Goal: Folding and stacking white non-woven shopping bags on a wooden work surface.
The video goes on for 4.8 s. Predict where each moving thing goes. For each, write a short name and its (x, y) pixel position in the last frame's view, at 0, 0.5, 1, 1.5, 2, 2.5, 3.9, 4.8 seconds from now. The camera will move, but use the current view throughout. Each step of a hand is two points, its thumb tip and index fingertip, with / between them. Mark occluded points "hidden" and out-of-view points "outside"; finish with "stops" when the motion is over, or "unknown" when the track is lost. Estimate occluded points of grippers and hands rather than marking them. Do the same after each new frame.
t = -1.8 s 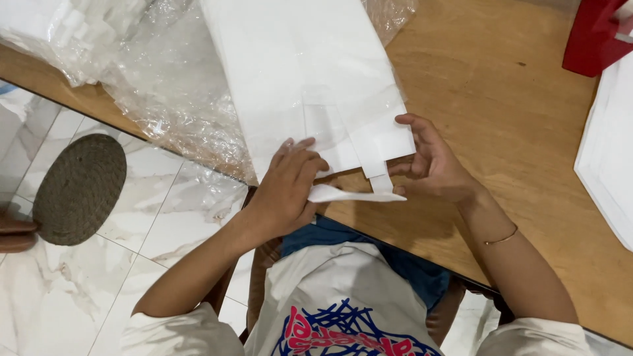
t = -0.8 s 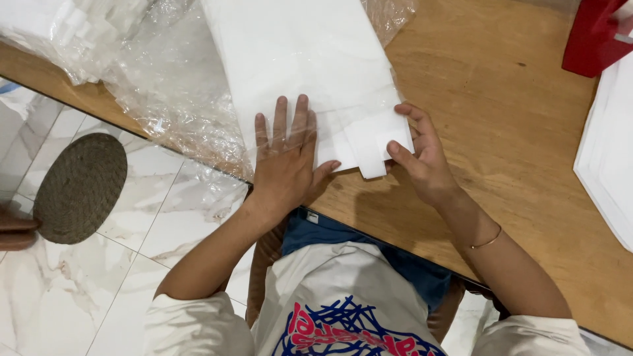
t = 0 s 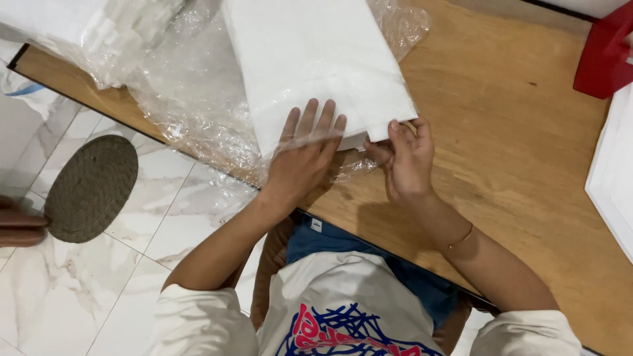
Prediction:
stack of white bags in a clear plastic sleeve: (316, 77) (312, 72) (309, 63) (312, 63) (309, 49) (322, 30) (353, 48) (494, 142)
left hand: (336, 158)/(343, 120) (357, 175)/(360, 164) (338, 136)/(336, 131) (238, 42)/(230, 37) (247, 11)/(241, 11) outside (280, 144)/(275, 124) (456, 74)/(469, 67)
right hand: (393, 123)/(405, 114) (327, 155)/(332, 121) (324, 128)/(320, 86) (420, 26)/(404, 33) (360, 28)/(357, 22) outside (414, 64)/(420, 48) (564, 156)/(567, 145)

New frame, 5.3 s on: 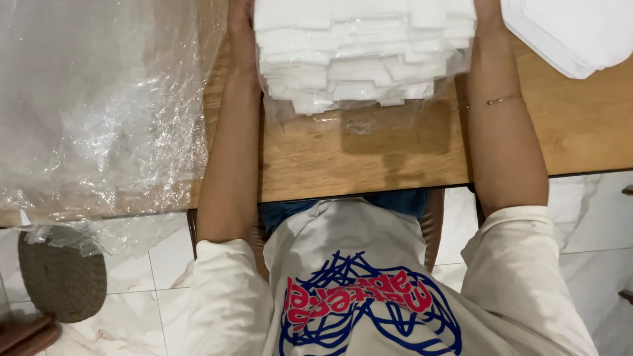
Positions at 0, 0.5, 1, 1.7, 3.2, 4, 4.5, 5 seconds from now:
stack of white bags in a clear plastic sleeve: (364, 40) (362, 48) (363, 33) (365, 7) outside outside outside outside
left hand: outside (305, 109)/(230, 32) (250, 120)/(250, 103) (319, 116)/(326, 105) outside (372, 89)/(375, 77) (364, 95)/(365, 94) (367, 90)/(364, 91)

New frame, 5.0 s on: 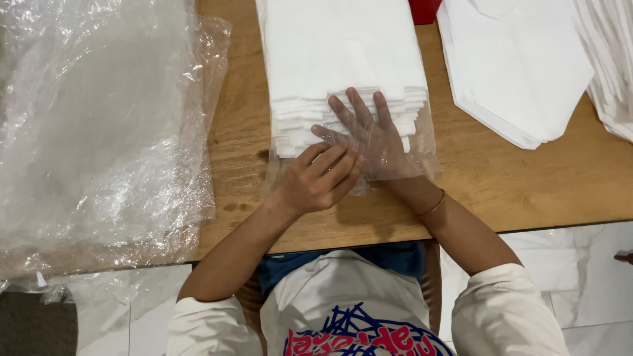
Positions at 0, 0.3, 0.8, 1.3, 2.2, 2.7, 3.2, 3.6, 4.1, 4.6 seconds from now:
stack of white bags in a clear plastic sleeve: (344, 67) (347, 66) (344, 66) (344, 69) (341, 72) (341, 73) (340, 78) stops
left hand: (362, 162)/(359, 163) (359, 159)/(358, 160) (360, 159)/(360, 161) (354, 154)/(355, 155) (346, 150)/(344, 149) stops
right hand: (342, 130)/(315, 116) (345, 153)/(327, 124) (343, 130)/(323, 106) (347, 150)/(349, 138) (333, 145)/(333, 129) (331, 136)/(330, 106) (334, 150)/(322, 116) (337, 144)/(334, 125) (332, 126)/(335, 119) (332, 163)/(341, 145)

